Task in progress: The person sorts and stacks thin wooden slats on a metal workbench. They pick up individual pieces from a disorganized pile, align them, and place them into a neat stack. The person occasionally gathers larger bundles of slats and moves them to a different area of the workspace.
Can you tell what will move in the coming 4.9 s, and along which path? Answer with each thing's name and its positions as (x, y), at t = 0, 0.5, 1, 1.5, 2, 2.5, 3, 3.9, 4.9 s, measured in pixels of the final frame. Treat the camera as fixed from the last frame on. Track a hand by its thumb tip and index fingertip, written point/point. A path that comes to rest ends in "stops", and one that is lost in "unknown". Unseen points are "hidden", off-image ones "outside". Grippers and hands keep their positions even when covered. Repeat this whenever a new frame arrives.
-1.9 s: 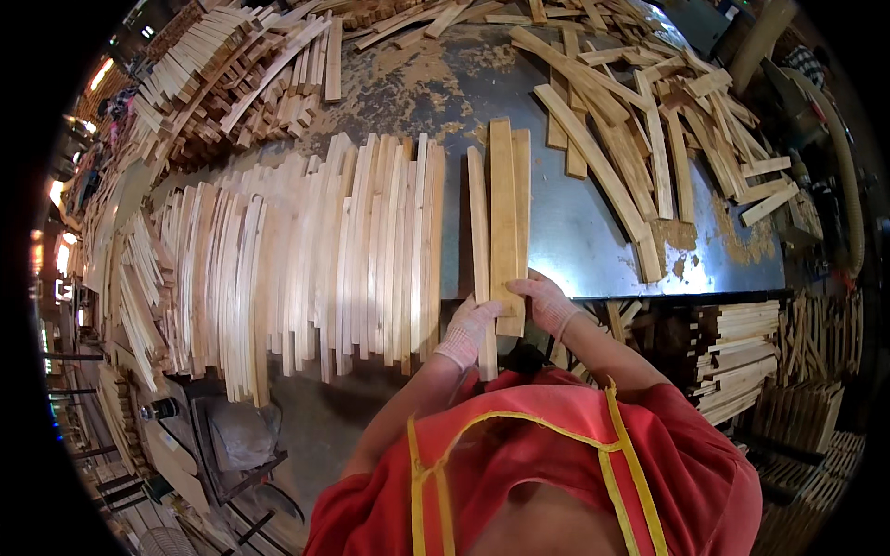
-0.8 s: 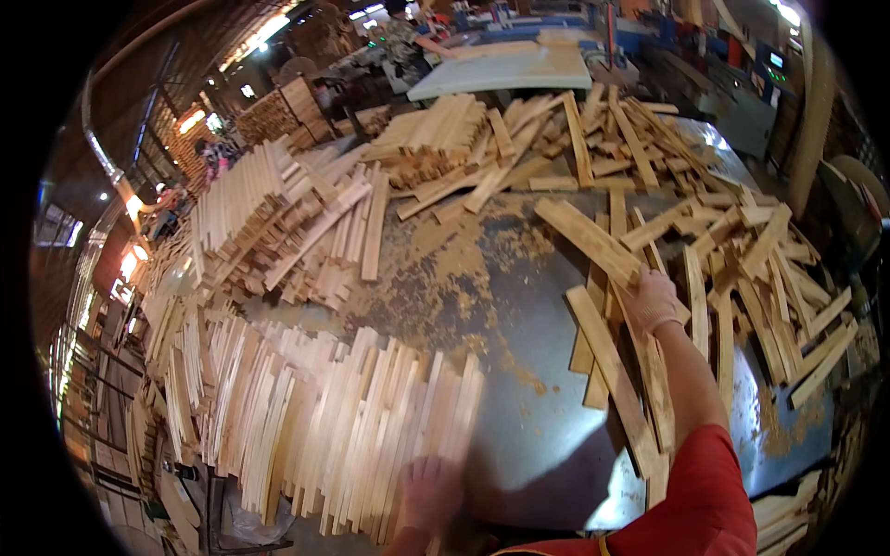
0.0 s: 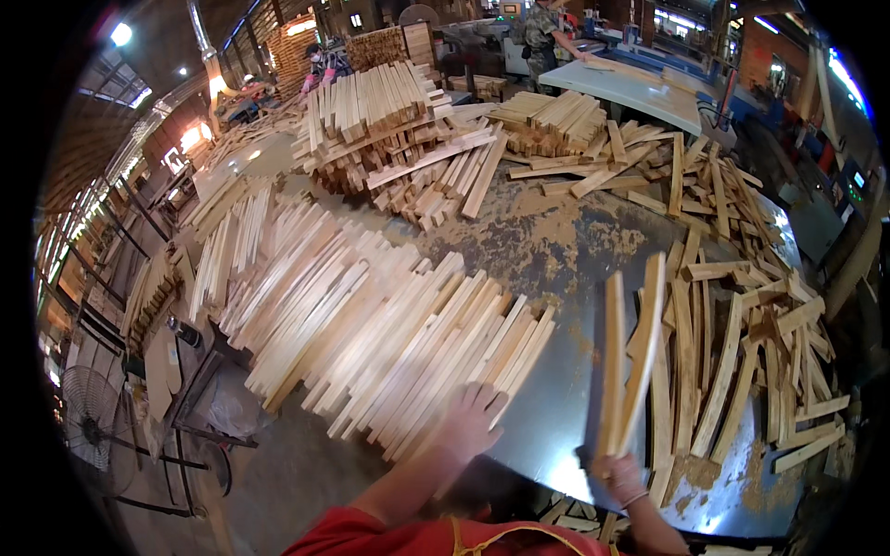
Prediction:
pair of tan wooden slats: (629, 361) (515, 403) (515, 403) (515, 403) (515, 403) hidden hidden hidden hidden
small bunch of tan wooden slats: (686, 366) (686, 366) (673, 347) (612, 395) (528, 404) (528, 404) (528, 404) hidden hidden
long wooden slat: (662, 410) (662, 410) (662, 410) (662, 410) (680, 419) (531, 405) (531, 405) hidden hidden
pale wooden slat: (723, 375) (723, 375) (723, 375) (723, 375) (723, 375) (725, 362) (595, 422) (730, 540) hidden
tan wooden slat: (740, 400) (740, 400) (740, 400) (740, 400) (740, 400) (740, 400) (740, 400) (740, 400) (742, 382)
left hand: (505, 428)/(505, 394) (512, 434)/(514, 395) (497, 436)/(501, 400) (513, 435)/(514, 397) (525, 442)/(530, 405) (518, 444)/(524, 410) (563, 464)/(562, 444) (563, 401)/(570, 366) (536, 390)/(530, 358)
right hand: (603, 454)/(605, 445) (611, 439)/(624, 431) (661, 420)/(680, 399) (569, 464)/(599, 440) (649, 472)/(672, 461) (696, 432)/(725, 411) (563, 491)/(580, 460) (673, 550)/(675, 547) (713, 426)/(730, 419)

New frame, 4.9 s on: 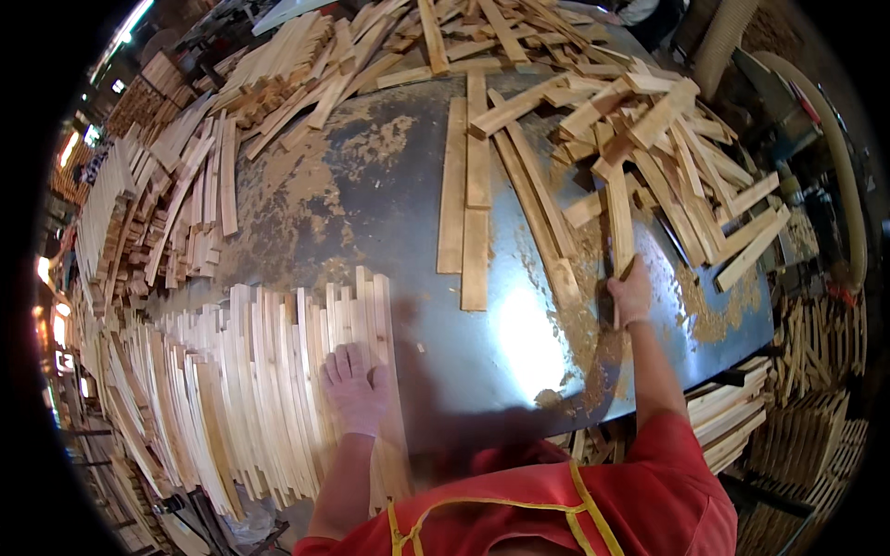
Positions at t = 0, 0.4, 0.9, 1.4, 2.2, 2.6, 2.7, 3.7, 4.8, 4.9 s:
tan wooden slat: (620, 222) (533, 155) (546, 313) (435, 376) (403, 370) hidden hidden hidden hidden hidden
long tan wooden slat: (535, 215) (535, 215) (510, 315) (496, 261) (495, 250) hidden hidden hidden hidden hidden
flat wooden slat: (452, 183) (452, 183) (452, 183) (452, 183) (465, 183) (542, 255) (541, 277) (411, 381) hidden hidden
bunch of flat wooden slats: (476, 243) (476, 243) (476, 243) (476, 243) (483, 246) (541, 307) (564, 338) (532, 330) (419, 368) (419, 368)
brown wooden slat: (478, 139) (478, 139) (478, 139) (478, 139) (478, 139) (478, 139) (478, 139) (478, 139) (539, 144) (557, 185)
long brown wooden slat: hidden hidden hidden hidden hidden (589, 278) (589, 278) (589, 278) (589, 278) (552, 220)
left hand: (379, 367)/(351, 343) (385, 372)/(353, 347) (385, 363)/(357, 343) (419, 395)/(393, 363) (420, 404)/(402, 368) (425, 399)/(402, 363) (425, 394)/(400, 356) (431, 422)/(415, 388) (442, 408)/(421, 373) (441, 409)/(419, 375)
right hand: (611, 283)/(630, 262) (554, 225)/(574, 195) (524, 387)/(525, 368) (432, 441)/(455, 397) (466, 221)/(480, 181) (578, 358)/(579, 320) (558, 391)/(571, 351) (570, 380)/(574, 341) (566, 205)/(575, 188) (594, 257)/(606, 228)

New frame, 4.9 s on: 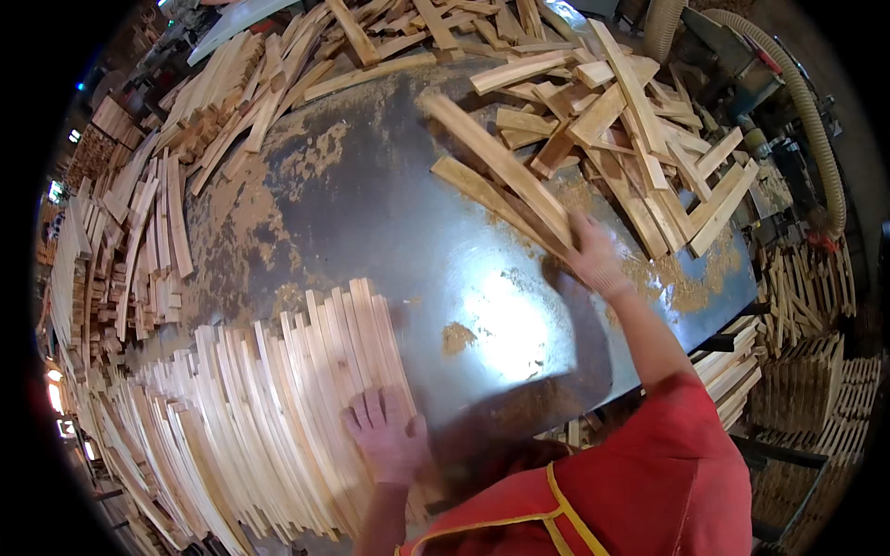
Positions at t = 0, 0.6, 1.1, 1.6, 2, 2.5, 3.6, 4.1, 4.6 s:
brown wooden slat: (506, 170) (408, 343) (410, 330) hidden hidden hidden hidden hidden hidden
long brown wooden slat: (501, 208) (400, 351) (400, 335) hidden hidden hidden hidden hidden hidden
wide wooden slat: (605, 111) (605, 111) (625, 112) (568, 328) (531, 404) (550, 363) (568, 318) stops
large bundle of aligned slats: hidden (359, 412) (359, 412) (359, 412) (359, 412) (359, 412) (399, 401) (388, 407) (403, 431)
left hand: (417, 420)/(388, 389) (433, 401)/(401, 369) (438, 409)/(418, 377) (444, 399)/(417, 367) (489, 457)/(473, 424) (224, 486)/(209, 476) (352, 449)/(341, 448) (366, 426)/(326, 404) (295, 426)/(265, 388)
right hand: (556, 241)/(566, 208) (455, 441)/(452, 395) (592, 119)/(590, 114) (559, 401)/(551, 387) (512, 469)/(503, 448) (493, 438)/(501, 408) (433, 332)/(446, 300) (439, 341)/(442, 313) (491, 352)/(487, 302)

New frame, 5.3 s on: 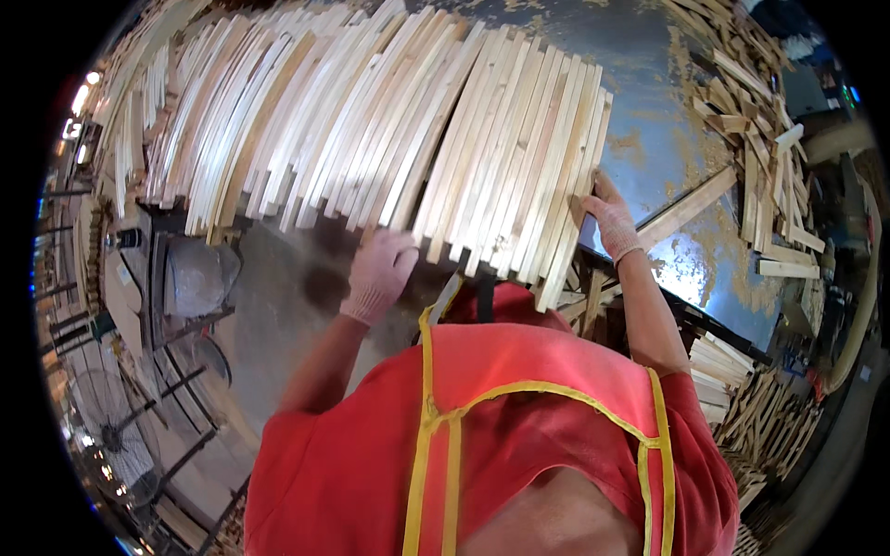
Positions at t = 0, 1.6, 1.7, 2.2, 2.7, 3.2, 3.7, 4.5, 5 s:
wide wooden slat: (681, 211) (681, 211) (681, 211) (681, 211) (681, 211) (681, 211) (681, 211) (691, 201) (430, 126)
large bundle of aligned slats: (517, 160) (484, 34) outside hidden hidden hidden hidden hidden hidden
left hand: (412, 249)/(408, 235) (397, 107)/(374, 65) (322, 23)/(309, 4) unknown
right hand: (589, 200)/(595, 174) (603, 86)/(600, 78) outside unknown

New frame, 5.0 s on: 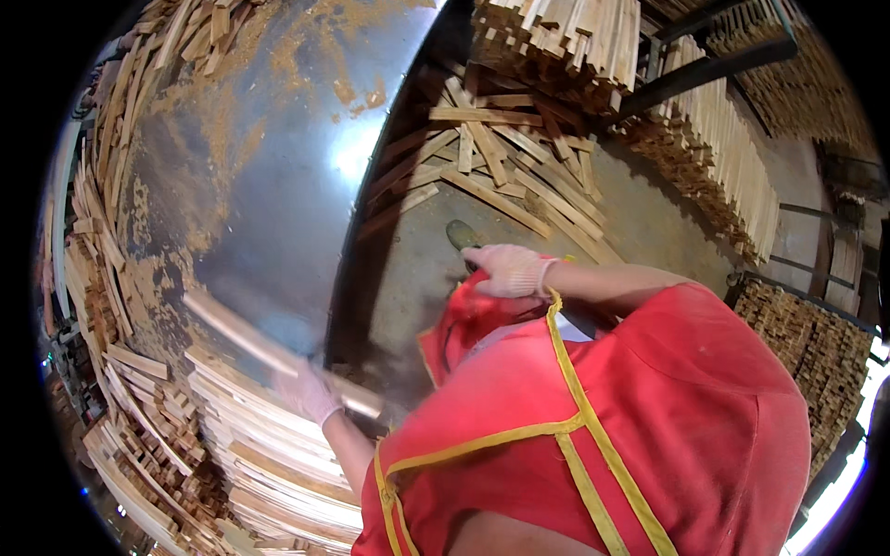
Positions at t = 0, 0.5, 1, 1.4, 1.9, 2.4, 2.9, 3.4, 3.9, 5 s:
wide wooden slat: (278, 359) (286, 403) hidden hidden hidden hidden hidden hidden hidden hidden
loose armful of wooden slats: (494, 146) (494, 146) (494, 146) (494, 146) (502, 145) (497, 146) (497, 158) (509, 191) (506, 187) (387, 162)
left hand: (301, 365)/(283, 367) (346, 367)/(306, 364) (512, 232)/(481, 228) (463, 153)/(438, 152) (489, 142)/(479, 152) (464, 140)/(462, 146) (451, 141)/(454, 145) (495, 201)/(491, 204) (488, 202)/(489, 204) (403, 189)/(413, 166)
right hand: (476, 297)/(466, 265) (575, 304)/(568, 274) (582, 165)/(582, 142) (537, 105)/(542, 93) (530, 123)/(526, 112) (516, 116)/(514, 117) (511, 108)/(510, 111) (541, 193)/(535, 186) (537, 193)/(524, 181) (436, 60)/(422, 86)

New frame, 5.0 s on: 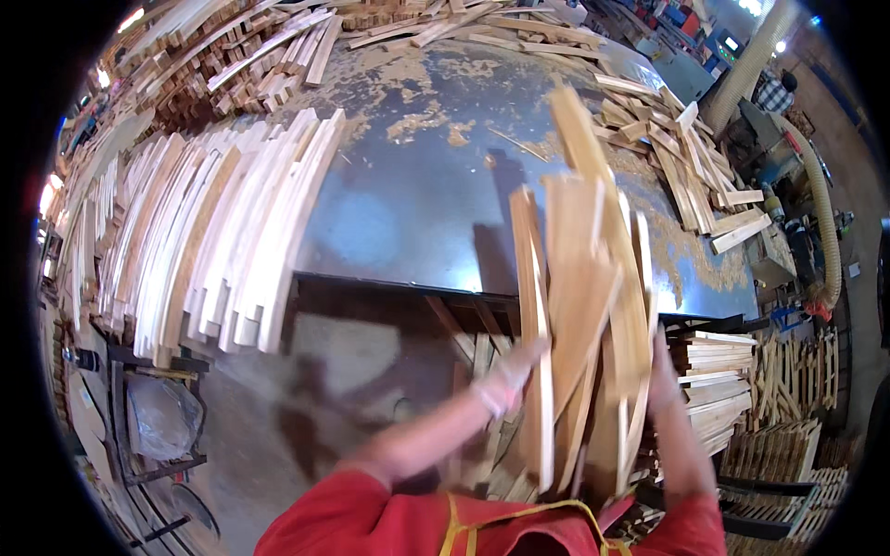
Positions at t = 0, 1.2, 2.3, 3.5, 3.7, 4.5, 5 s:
loose armful of wooden slats: (584, 320) (566, 188) stops
golden wooden slat: hidden (483, 207) (320, 197) (320, 197) (320, 197) hidden hidden
small bunch of pale slats: hidden (511, 205) (479, 199) (473, 212) (342, 221) (342, 204) (348, 210)
left hand: (552, 338)/(561, 341) (307, 261)/(294, 230) (316, 288)/(301, 248) (324, 267)/(310, 225) (343, 242)/(327, 207) (352, 254)/(329, 213) (350, 260)/(332, 217)
right hand: (657, 331)/(626, 328) (465, 243)/(483, 199) (462, 242)/(481, 216) (463, 246)/(492, 232) (347, 261)/(371, 237) (364, 231)/(369, 227) (544, 164)/(563, 143)

